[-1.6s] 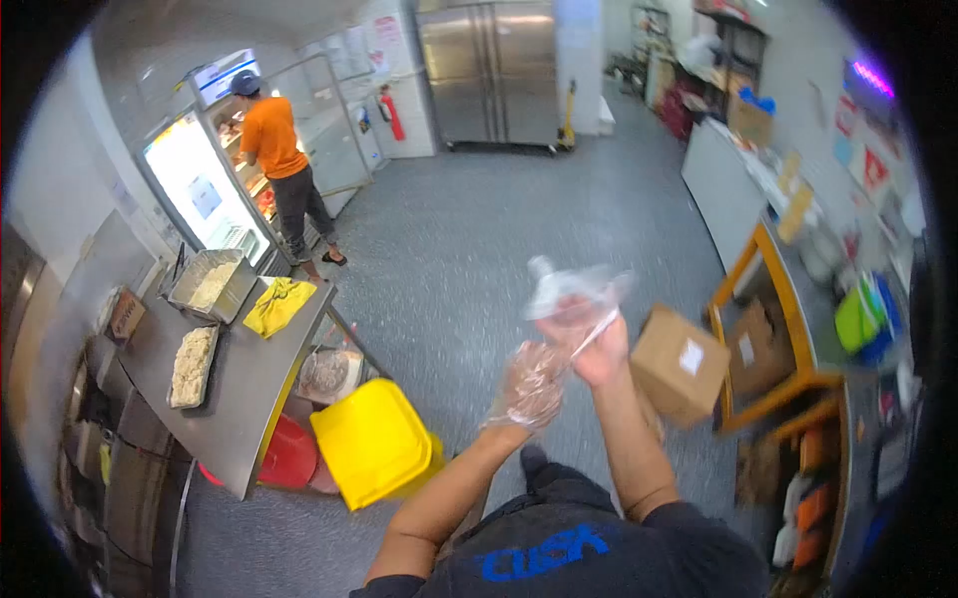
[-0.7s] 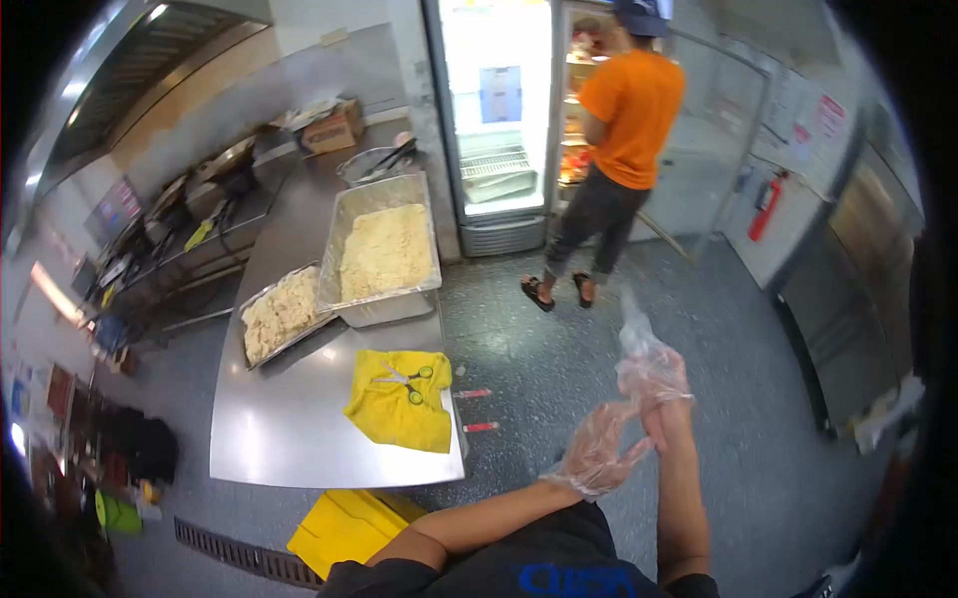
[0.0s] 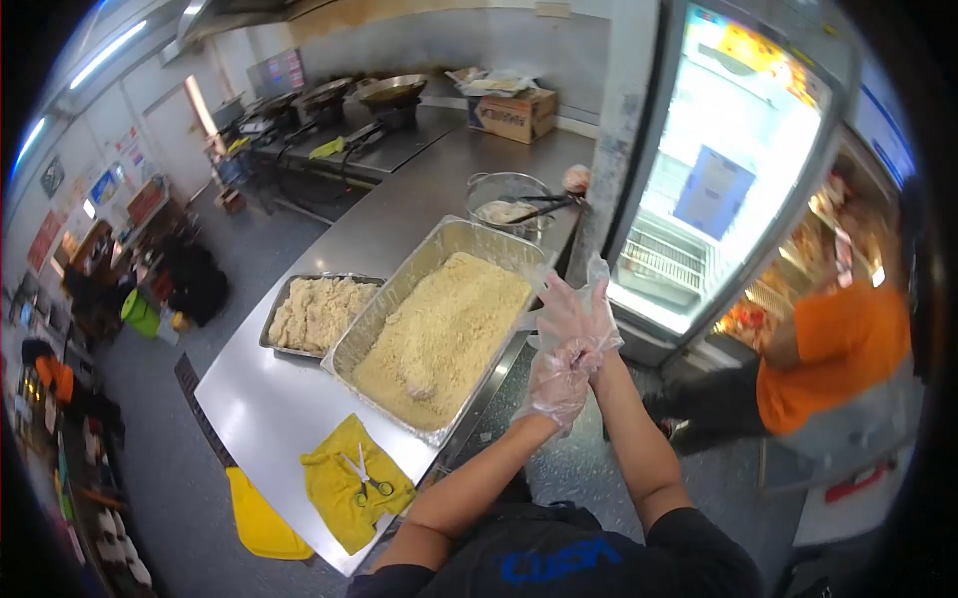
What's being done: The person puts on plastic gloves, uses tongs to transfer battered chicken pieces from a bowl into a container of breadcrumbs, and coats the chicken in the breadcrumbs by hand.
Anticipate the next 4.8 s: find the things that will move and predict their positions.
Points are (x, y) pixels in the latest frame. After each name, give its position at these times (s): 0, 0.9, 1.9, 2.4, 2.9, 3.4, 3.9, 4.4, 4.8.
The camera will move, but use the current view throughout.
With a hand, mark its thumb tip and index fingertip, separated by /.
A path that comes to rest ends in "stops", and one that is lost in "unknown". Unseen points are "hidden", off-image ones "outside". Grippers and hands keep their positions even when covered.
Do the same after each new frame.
breaded chicken piece: (418, 384) hidden hidden hidden hidden hidden hidden hidden (404, 320)
left hand: (593, 356)/(592, 357) (407, 375)/(406, 380) (392, 364)/(398, 379) (397, 323)/(399, 346) (470, 340)/(440, 320) (463, 340)/(439, 320) (407, 358)/(392, 384) (430, 360)/(420, 372) (422, 320)/(400, 326)
right hand: (594, 279)/(548, 275) (438, 293)/(442, 312) (429, 365)/(409, 358) (433, 311)/(424, 315) (463, 271)/(458, 273) (464, 275)/(465, 284) (461, 300)/(465, 299) (432, 335)/(431, 345) (446, 305)/(424, 286)

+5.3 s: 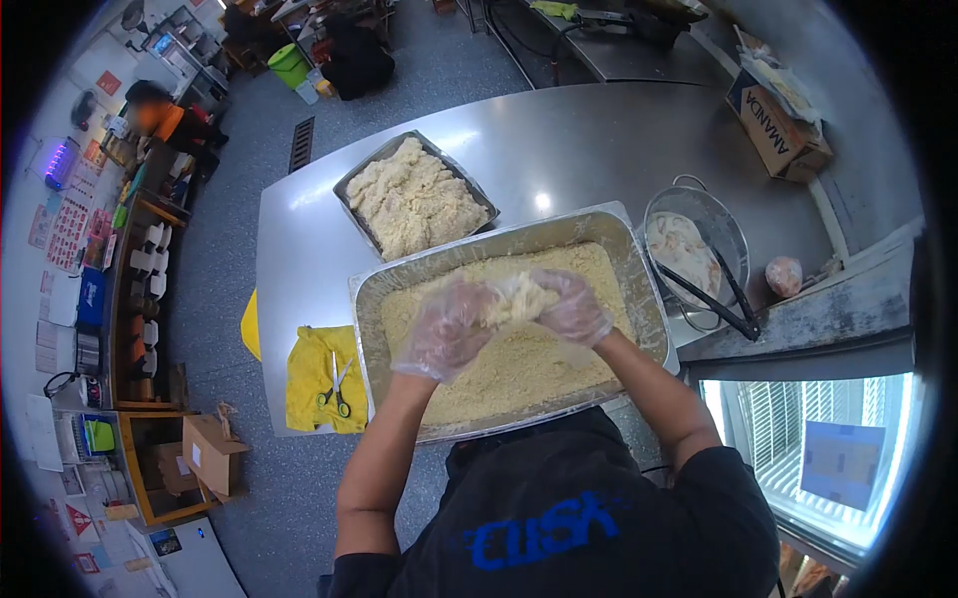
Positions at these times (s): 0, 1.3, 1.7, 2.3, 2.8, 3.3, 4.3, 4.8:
breaded chicken piece: (513, 300) hidden hidden hidden hidden (510, 311) (477, 343) (467, 345)
left hand: (494, 331)/(491, 294) (587, 325)/(578, 283) (574, 324)/(562, 284) (564, 362)/(540, 323) (479, 357)/(458, 340) (507, 353)/(494, 318) (456, 362)/(443, 343) (447, 360)/(451, 335)
right hand: (524, 318)/(523, 273) (602, 301)/(603, 289) (607, 298)/(609, 284) (581, 308)/(581, 298) (527, 326)/(533, 314) (514, 336)/(519, 281) (501, 362)/(489, 327) (478, 359)/(476, 339)

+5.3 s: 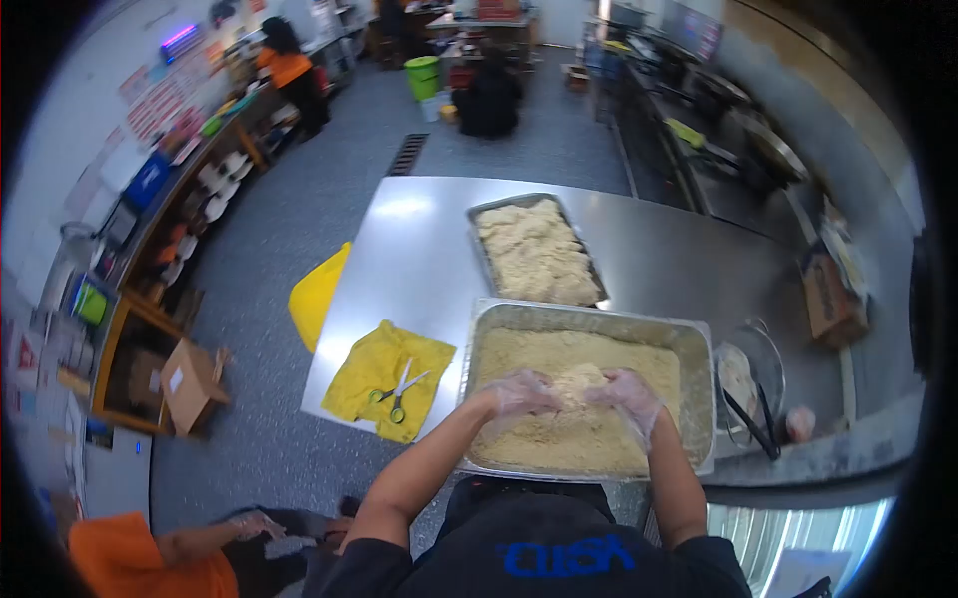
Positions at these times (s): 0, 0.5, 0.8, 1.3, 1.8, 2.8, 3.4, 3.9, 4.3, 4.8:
black tongs: (756, 420) (756, 420) (756, 420) (756, 420) (756, 420) (748, 406) (777, 369) (777, 355) (780, 352) (814, 370)
breaded chicken piece: (576, 387) (526, 306) (516, 213) (506, 218) hidden hidden hidden hidden hidden hidden
left hand: (550, 416)/(547, 398) (534, 290)/(520, 289) (520, 203)/(528, 199) (510, 215)/(520, 204) (547, 222)/(538, 247) (625, 395)/(589, 372) (599, 376)/(569, 370) (595, 371)/(570, 364) (588, 350)/(562, 342) (625, 391)/(608, 361)
right hand: (586, 397)/(583, 383) (618, 414)/(615, 386) (642, 426)/(641, 403) (655, 419)/(658, 398) (712, 353)/(683, 344) (748, 437)/(773, 398) (794, 386)/(797, 381) (790, 351)/(788, 349) (792, 354)/(793, 352) (837, 381)/(842, 370)

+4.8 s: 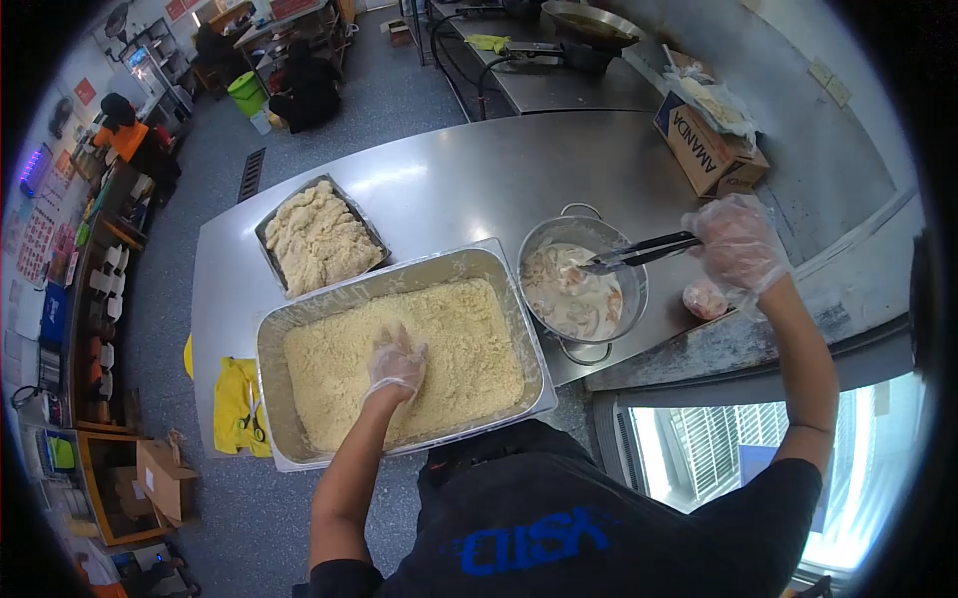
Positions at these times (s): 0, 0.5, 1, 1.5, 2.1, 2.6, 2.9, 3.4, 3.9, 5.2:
black tongs: (647, 250) (631, 266) (455, 335) (479, 340) (579, 257) (602, 252) (658, 250) (653, 257) (398, 338) hidden
round battered chicken piece: (576, 280) (549, 285) (436, 379) (435, 373) stops
long battered chicken piece: hidden hidden hidden hidden hidden (543, 272) (570, 265) (522, 265) (375, 359) hidden
left hand: (422, 346)/(395, 320) (400, 366)/(387, 336) (381, 356)/(377, 350) (360, 348)/(358, 355) (375, 370)/(369, 369) (366, 374)/(362, 375) (367, 372)/(365, 376) (341, 372)/(343, 374) (316, 380)/(316, 378) unknown
right hand: (696, 254)/(701, 236) (722, 271)/(712, 222) (510, 320)/(522, 301) (536, 338)/(545, 310) (619, 251)/(618, 245) (652, 239)/(650, 231) (713, 251)/(712, 232) (748, 274)/(749, 220) (467, 311)/(462, 281) unknown

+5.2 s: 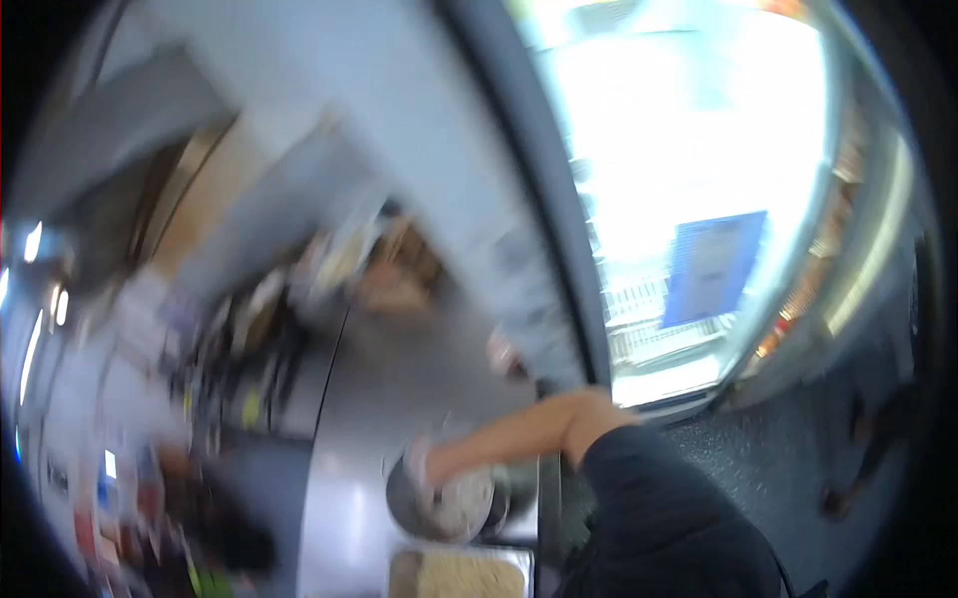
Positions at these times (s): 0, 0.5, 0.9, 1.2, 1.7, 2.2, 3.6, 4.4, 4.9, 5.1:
black tongs: hidden hidden hidden (444, 468) (459, 459) (448, 547) hidden (447, 479) (452, 477) (447, 488)
oval battered chicken piece: hidden hidden hidden hidden (432, 489) (413, 574) hidden outside stops

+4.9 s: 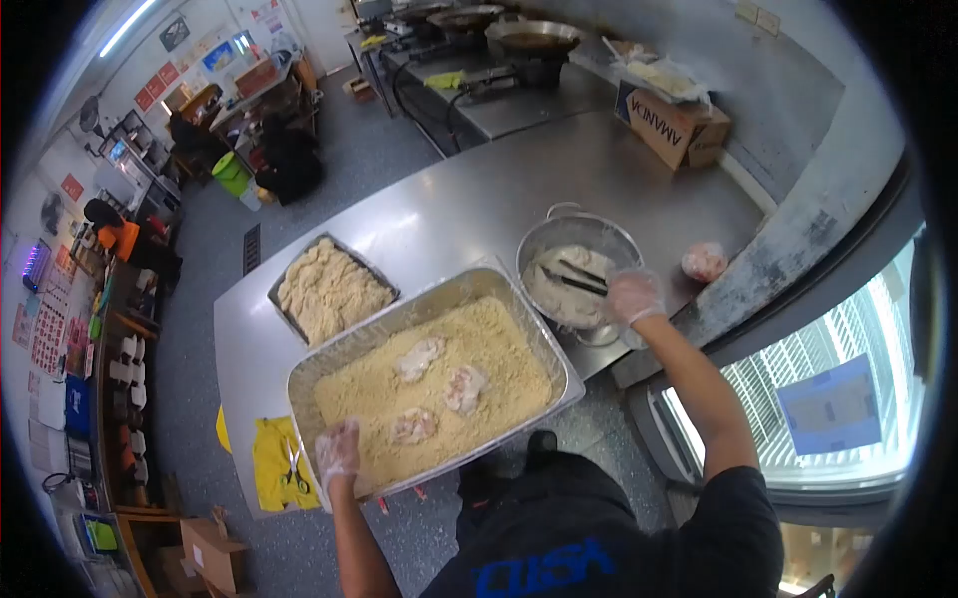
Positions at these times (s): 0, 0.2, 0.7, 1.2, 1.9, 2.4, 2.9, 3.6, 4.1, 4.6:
black tongs: (584, 280) (583, 281) (613, 298) stops
left hand: (355, 428)/(348, 429) (344, 399)/(337, 395) (346, 372)/(336, 375) (370, 352)/(367, 352) (374, 350)/(371, 344) (399, 360)/(398, 353) (543, 382)/(558, 364) (572, 402)/(591, 381) unknown
right hand: (608, 297)/(615, 289) (604, 305)/(618, 280) (476, 331)/(488, 316) (463, 306)/(473, 309) (459, 308)/(469, 314) (450, 325)/(446, 324) (513, 375)/(515, 357) (514, 400)/(528, 375) unknown

